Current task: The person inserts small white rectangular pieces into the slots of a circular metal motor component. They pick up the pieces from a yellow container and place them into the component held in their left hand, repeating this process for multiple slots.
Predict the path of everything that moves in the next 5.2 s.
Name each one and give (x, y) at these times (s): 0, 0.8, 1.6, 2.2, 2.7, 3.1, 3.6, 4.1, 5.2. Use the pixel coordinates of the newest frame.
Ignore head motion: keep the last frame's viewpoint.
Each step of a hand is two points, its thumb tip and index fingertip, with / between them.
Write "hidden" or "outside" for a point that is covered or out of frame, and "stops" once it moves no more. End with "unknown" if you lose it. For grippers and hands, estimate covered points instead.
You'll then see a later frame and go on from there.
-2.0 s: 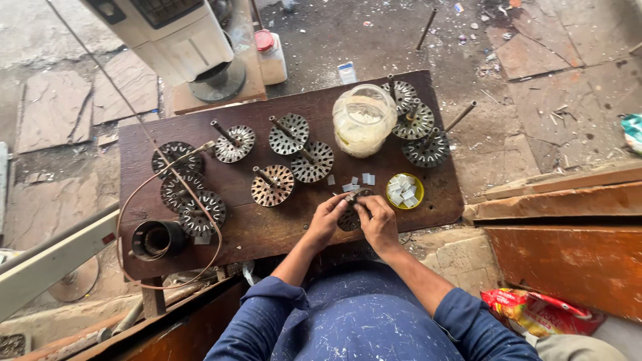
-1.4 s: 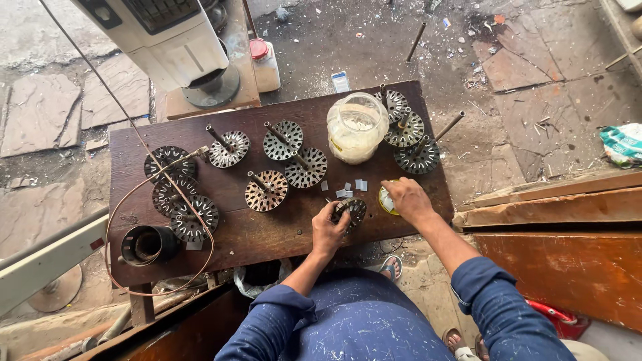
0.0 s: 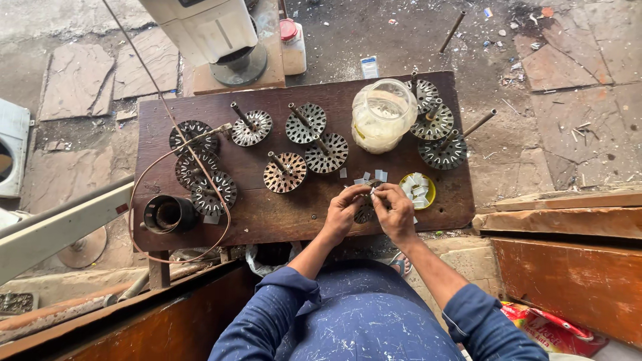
small white rectangular piece: hidden (412, 221) (412, 223) (383, 206) (375, 204) hidden hidden hidden hidden
small white rectangular piece: hidden hidden (396, 211) hidden hidden hidden hidden (396, 209) (369, 196)
left hand: (363, 199)/(370, 185) (361, 199)/(366, 187) (363, 206)/(358, 199) (367, 201)/(361, 193) (365, 200)/(360, 188) (357, 195)/(365, 185) (355, 198)/(363, 191) (364, 203)/(359, 194) (362, 200)/(371, 191)
right hand: (373, 200)/(374, 197) (369, 202)/(371, 196) (406, 224)/(416, 217) (383, 213)/(387, 204) (375, 211)/(377, 206) (371, 203)/(374, 200) (368, 206)/(371, 197) (399, 212)/(400, 202) (373, 202)/(375, 199)

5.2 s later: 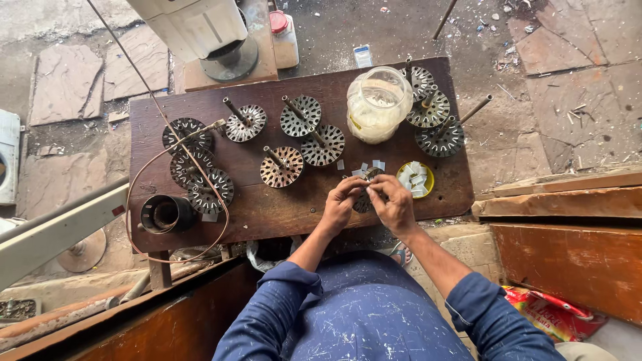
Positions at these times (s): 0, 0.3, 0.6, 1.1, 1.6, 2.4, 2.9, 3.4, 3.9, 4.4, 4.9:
small white rectangular piece: hidden hidden hidden hidden (410, 184) (372, 191) hidden hidden hidden hidden hidden
left hand: (360, 190)/(369, 181) (360, 188)/(362, 172) (361, 190)/(360, 178) (363, 195)/(359, 186) (361, 193)/(357, 185) (356, 185)/(361, 180) (354, 190)/(361, 180) (353, 193)/(360, 184) (361, 195)/(353, 186) stops
right hand: (371, 192)/(373, 189) (369, 189)/(371, 186) (370, 192)/(369, 184) (405, 181)/(409, 172) (408, 181)/(411, 176) (371, 199)/(374, 192) (365, 193)/(368, 191) (362, 196)/(366, 191) (397, 180)/(401, 172) (416, 169)/(420, 164) (424, 171)/(425, 161)

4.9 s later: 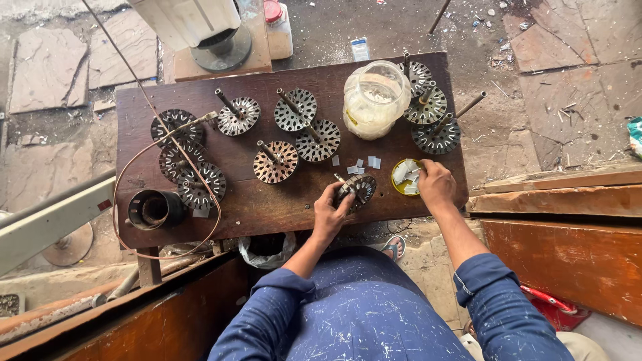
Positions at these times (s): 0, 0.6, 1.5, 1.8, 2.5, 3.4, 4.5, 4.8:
small white rectangular piece: hidden (406, 171) (369, 183) hidden hidden hidden hidden hidden
left hand: (352, 193)/(346, 184) (357, 187)/(351, 174) (357, 190)/(363, 182) (349, 184)/(355, 176) (349, 185)/(355, 178) (357, 191)/(352, 183) (351, 184)/(355, 173) (350, 185)/(356, 176)
right hand: (419, 167)/(420, 157) (408, 170)/(410, 164) (372, 187)/(371, 186) (363, 193)/(364, 189) (359, 188)/(362, 187) (410, 166)/(409, 158) (360, 191)/(363, 189) (359, 192)/(360, 188)

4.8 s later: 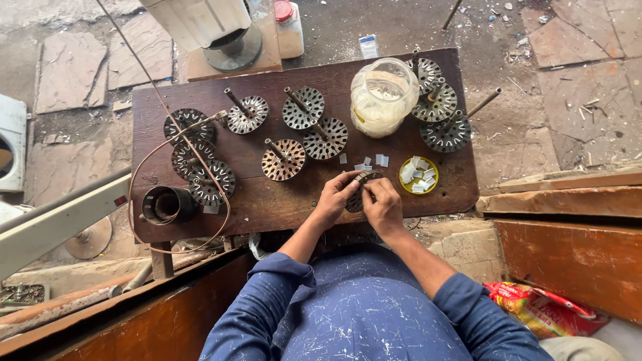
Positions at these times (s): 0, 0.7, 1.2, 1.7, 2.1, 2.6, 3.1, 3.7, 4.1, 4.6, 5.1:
dark slotted metal stator with shaft: (357, 196) (365, 188) (366, 186) (366, 182) (363, 193) (360, 193) (363, 191) (365, 188) (365, 190) (361, 192) (357, 194)
small white rectangular piece: hidden hidden (417, 160) (379, 186) (373, 180) hidden hidden hidden hidden hidden hidden
small white rectangular piece: hidden hidden hidden hidden hidden hidden hidden (385, 180) (371, 185) (365, 185) (371, 180)
left hand: (358, 183)/(363, 173) (362, 187)/(356, 177) (362, 185)/(357, 179) (374, 191)/(373, 184) (362, 185)/(365, 172) (356, 182)/(359, 174) (364, 188)/(359, 179) (365, 185)/(358, 176) (369, 192)/(367, 183) (364, 191)/(363, 186) (357, 186)/(360, 172)
right hand: (366, 189)/(367, 186) (419, 162)/(422, 154) (424, 157)/(425, 157) (387, 189)/(381, 186) (376, 187)/(377, 186) (366, 190)/(366, 182) (418, 164)/(429, 158) (391, 179)/(391, 173) (376, 188)/(374, 183) stops

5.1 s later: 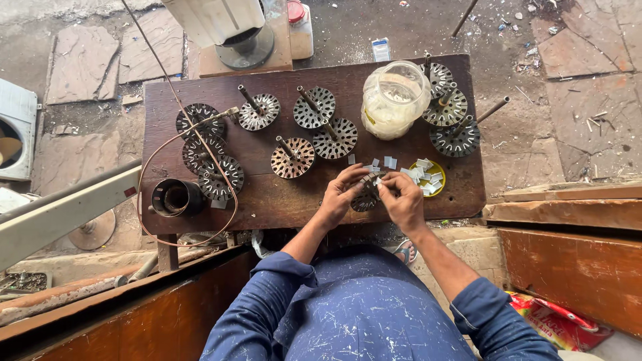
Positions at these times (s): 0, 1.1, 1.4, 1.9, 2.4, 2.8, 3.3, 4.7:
dark slotted metal stator with shaft: (364, 195) (374, 187) (374, 189) (372, 188) (373, 187) (370, 191) (368, 194) (374, 184)
right hand: (378, 190)/(379, 189) (422, 163)/(421, 154) (421, 160)/(419, 157) (432, 168)/(435, 164) (388, 194)/(389, 190) (382, 186)/(384, 184) (376, 188)/(378, 181) (418, 172)/(418, 163)

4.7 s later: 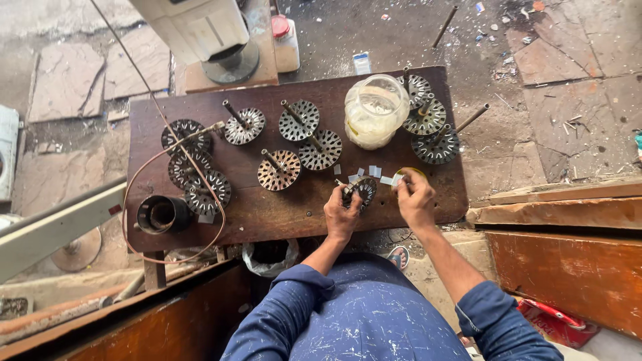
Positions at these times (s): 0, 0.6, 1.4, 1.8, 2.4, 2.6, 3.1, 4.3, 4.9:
dark slotted metal stator with shaft: (359, 193) (356, 200) (352, 202) (358, 196) (359, 193) (361, 193) (350, 201) (362, 206) (369, 224)
small white rectangular piece: (396, 179) (367, 190) hidden hidden hidden hidden hidden hidden hidden
small white rectangular piece: hidden hidden hidden hidden (400, 181) (379, 189) (359, 183) hidden hidden
left hand: (358, 192)/(348, 186) (356, 194)/(363, 188) (350, 191)/(355, 183) (357, 193)/(352, 187) (354, 194)/(349, 188) (357, 192)/(350, 185) (351, 181)/(361, 181) (356, 205)/(365, 197) (366, 238)/(364, 206)
right hand: (401, 180)/(401, 171) (369, 197)/(370, 192) (359, 196)/(360, 188) (408, 173)/(411, 165) (402, 178)/(405, 172) (379, 196)/(381, 191) (363, 194)/(366, 191) (375, 209)/(379, 184) (376, 231)/(383, 208)

